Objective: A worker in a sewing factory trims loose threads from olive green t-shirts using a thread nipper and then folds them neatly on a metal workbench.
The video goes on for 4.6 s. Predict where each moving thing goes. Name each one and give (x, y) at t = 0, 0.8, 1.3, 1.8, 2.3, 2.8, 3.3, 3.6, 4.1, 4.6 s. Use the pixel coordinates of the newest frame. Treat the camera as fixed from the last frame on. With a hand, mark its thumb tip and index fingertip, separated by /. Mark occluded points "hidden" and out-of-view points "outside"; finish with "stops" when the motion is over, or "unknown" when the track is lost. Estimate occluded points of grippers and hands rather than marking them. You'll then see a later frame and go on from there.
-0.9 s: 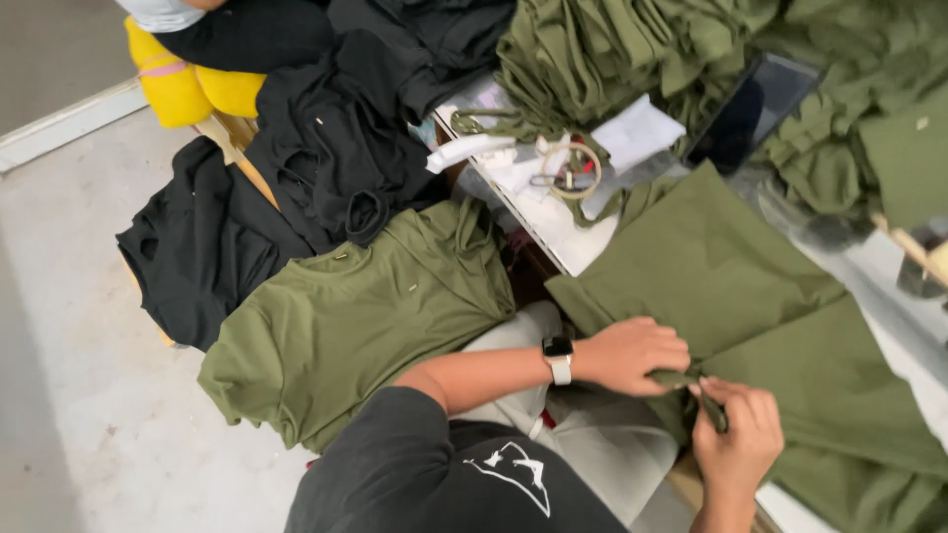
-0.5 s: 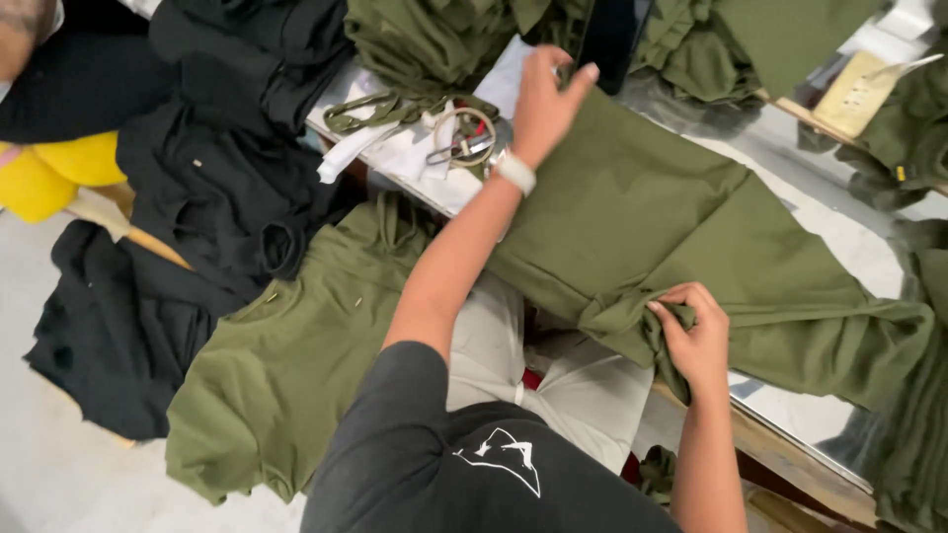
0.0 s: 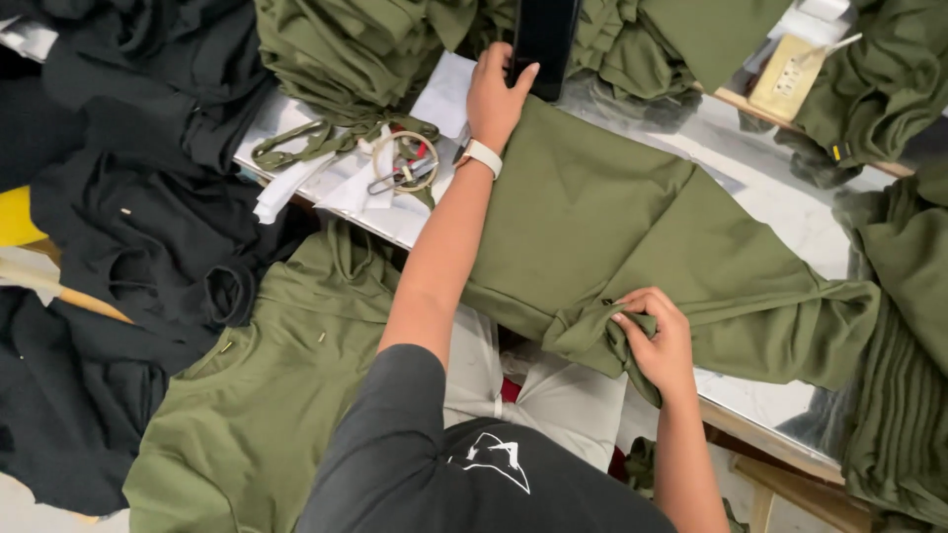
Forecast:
black smartphone: (544, 44) (538, 59) (540, 61) (536, 64) (537, 61) stops
left hand: (533, 67)/(514, 63) (536, 88)/(513, 55) (518, 52)/(505, 39) (536, 89)/(513, 40) (537, 59)/(514, 59) (551, 84)/(511, 54) (538, 96)/(517, 44) (537, 92)/(515, 43) (535, 66)/(515, 31) (517, 34)/(514, 61)

